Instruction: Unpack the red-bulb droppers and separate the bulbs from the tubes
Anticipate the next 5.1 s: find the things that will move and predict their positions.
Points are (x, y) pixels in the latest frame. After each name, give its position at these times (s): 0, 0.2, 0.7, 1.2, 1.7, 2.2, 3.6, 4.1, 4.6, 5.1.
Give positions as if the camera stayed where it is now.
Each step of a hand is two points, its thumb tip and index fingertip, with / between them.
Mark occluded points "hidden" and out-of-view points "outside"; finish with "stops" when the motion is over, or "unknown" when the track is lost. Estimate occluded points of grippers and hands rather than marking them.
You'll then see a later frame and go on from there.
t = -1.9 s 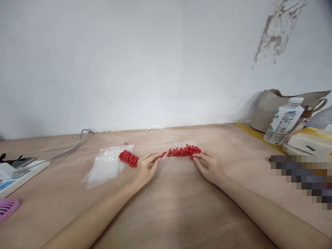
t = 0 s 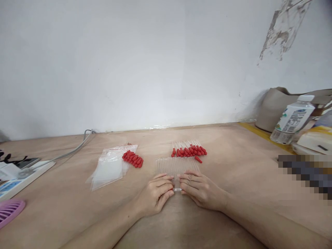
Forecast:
red rubber dropper bulb: (173, 190) (172, 190) (165, 177) (158, 176) (160, 175) (185, 173) (203, 156) (203, 157) stops
clear dropper tube: (178, 190) (178, 190) (188, 158) (188, 166) hidden hidden hidden hidden hidden hidden
red rubber dropper bulb: hidden hidden hidden hidden hidden hidden hidden (170, 167) (171, 179) (172, 182)
clear dropper tube: hidden hidden hidden hidden hidden hidden hidden (181, 159) (180, 179) (179, 181)
left hand: (172, 192)/(177, 192) (172, 194)/(176, 193) (170, 182)/(166, 182) (162, 179)/(161, 180) (159, 183)/(164, 175) (178, 185)/(179, 165) (189, 151)/(189, 149) (165, 172)/(170, 167) (165, 185)/(173, 176) (174, 184)/(178, 180)
right hand: (184, 191)/(179, 188) (186, 192)/(180, 190) (193, 161)/(189, 157) (188, 167)/(184, 166) (186, 173)/(187, 174) (190, 174)/(185, 173) (205, 157)/(203, 157) (197, 162)/(194, 151) (183, 180)/(181, 180) (181, 182)/(180, 182)

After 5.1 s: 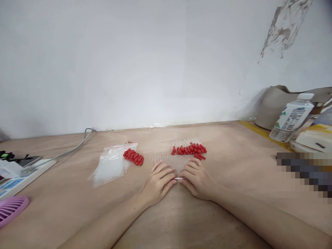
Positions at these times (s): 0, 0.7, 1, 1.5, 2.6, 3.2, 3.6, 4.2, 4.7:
red rubber dropper bulb: (173, 179) (175, 181) (175, 182) (164, 178) (153, 170) (184, 175) (207, 151) (204, 155) (206, 156)
clear dropper tube: (179, 178) (179, 182) (180, 183) (186, 174) (184, 166) hidden hidden hidden hidden
left hand: (174, 181)/(178, 177) (174, 184)/(178, 182) (173, 184)/(178, 184) (165, 180)/(169, 180) (160, 175)/(155, 175) (190, 176)/(185, 157) (192, 181)/(196, 167) (182, 184)/(187, 167) (187, 149)/(180, 150)
right hand: (181, 179)/(180, 179) (182, 182)/(182, 184) (183, 183)/(182, 184) (191, 174)/(189, 173) (181, 174)/(182, 166) (189, 179)/(183, 178) (211, 154)/(209, 154) (207, 155)/(205, 156) (209, 151)/(208, 154)

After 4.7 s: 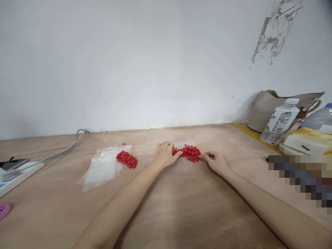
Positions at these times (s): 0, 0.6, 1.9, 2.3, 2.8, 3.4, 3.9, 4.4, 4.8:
red rubber dropper bulb: hidden (164, 169) (167, 187) (164, 189) (149, 175) (150, 176) (160, 178) (174, 174) (192, 161)
clear dropper tube: hidden (176, 163) (172, 186) (171, 189) (183, 162) (178, 168) hidden hidden hidden
left hand: (182, 151)/(174, 152) (163, 170)/(161, 173) (169, 189)/(172, 185) (166, 191)/(170, 188) (156, 179)/(151, 180) (157, 180)/(155, 179) (163, 179)/(166, 168) (165, 186)/(168, 172) (157, 177)/(159, 171)
right hand: (203, 154)/(202, 156) (195, 160)/(193, 150) (177, 187)/(176, 189) (178, 191)/(174, 191) (188, 166)/(183, 162) (176, 170)/(176, 167) (172, 185)/(167, 178) (181, 173)/(176, 173) (196, 161)/(195, 163)

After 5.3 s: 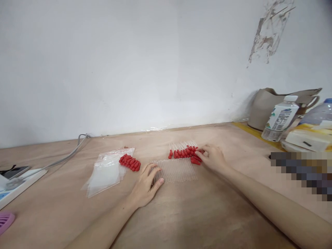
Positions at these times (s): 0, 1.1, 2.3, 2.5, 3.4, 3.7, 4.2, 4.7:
red rubber dropper bulb: (198, 150) (184, 161) (177, 186) (177, 187) (180, 187) (181, 188) (198, 161) (207, 155)
clear dropper tube: hidden (174, 156) (173, 185) (173, 186) (174, 187) (175, 189) (155, 169) (143, 166)
left hand: (161, 179)/(163, 171) (163, 179)/(163, 160) (170, 188)/(174, 187) (170, 189)/(173, 188) (169, 191)/(173, 188) (168, 193)/(172, 191) (148, 175)/(152, 173) (140, 172)/(142, 171)
right hand: (198, 152)/(197, 153) (191, 161)/(188, 161) (178, 187)/(174, 185) (179, 188)/(174, 185) (184, 188)/(178, 184) (188, 189)/(180, 185) (201, 161)/(197, 157) (207, 157)/(208, 157)

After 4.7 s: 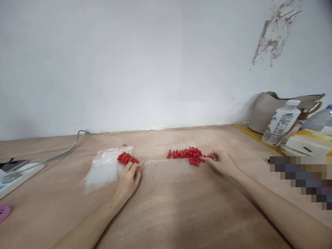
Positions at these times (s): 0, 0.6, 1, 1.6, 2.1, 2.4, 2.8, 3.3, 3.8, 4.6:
red rubber dropper bulb: (206, 156) (201, 162) stops
red rubber dropper bulb: hidden hidden hidden (199, 148) (180, 169) (176, 176) (174, 184) (175, 186) (179, 189) (207, 156)
clear dropper tube: hidden hidden hidden hidden (166, 169) (167, 177) (170, 184) (171, 185) (172, 188) (142, 164)
left hand: (138, 170)/(141, 169) (141, 171)/(144, 171) (144, 170)/(146, 167) (145, 170)/(146, 166) (157, 175)/(161, 163) (166, 179)/(169, 174) (169, 185)/(174, 181) (167, 189)/(172, 189) (164, 192)/(169, 189) (138, 169)/(142, 168)
right hand: (206, 158)/(207, 159) (201, 162)/(201, 162) (204, 153)/(203, 154) (196, 146)/(196, 150) (187, 170)/(182, 168) (183, 175)/(177, 173) (174, 185)/(170, 181) (177, 188)/(172, 183) (183, 189)/(177, 184) (207, 158)/(205, 157)

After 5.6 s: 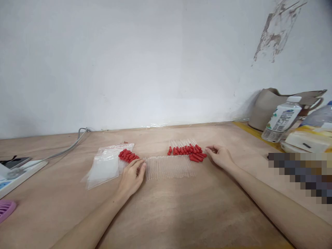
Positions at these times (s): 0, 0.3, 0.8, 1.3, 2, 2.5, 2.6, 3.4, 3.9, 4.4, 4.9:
red rubber dropper bulb: hidden hidden (194, 147) (174, 176) (173, 181) (189, 170) (196, 159) (202, 155) stops
clear dropper tube: hidden hidden hidden (166, 176) (170, 181) (157, 171) (147, 159) (143, 162) hidden hidden hidden
clear dropper with red bulb: hidden hidden hidden (206, 144) (206, 144) (206, 144) (206, 144) (206, 144) (206, 144) (208, 140) (174, 174)
left hand: (145, 165)/(146, 161) (143, 163)/(145, 160) (148, 167)/(149, 160) (167, 177)/(169, 174) (168, 181)/(171, 182) (153, 173)/(156, 170) (143, 164)/(146, 162) (142, 164)/(143, 161) (143, 164)/(145, 160) (145, 165)/(148, 159) (161, 173)/(166, 164)
right hand: (206, 149)/(205, 149) (198, 146)/(201, 150) (193, 146)/(195, 146) (178, 178)/(178, 176) (174, 181)/(172, 179) (190, 170)/(186, 167) (198, 158)/(194, 154) (205, 155)/(205, 153) (206, 150)/(205, 153) (207, 140)/(208, 142) (179, 174)/(175, 172)

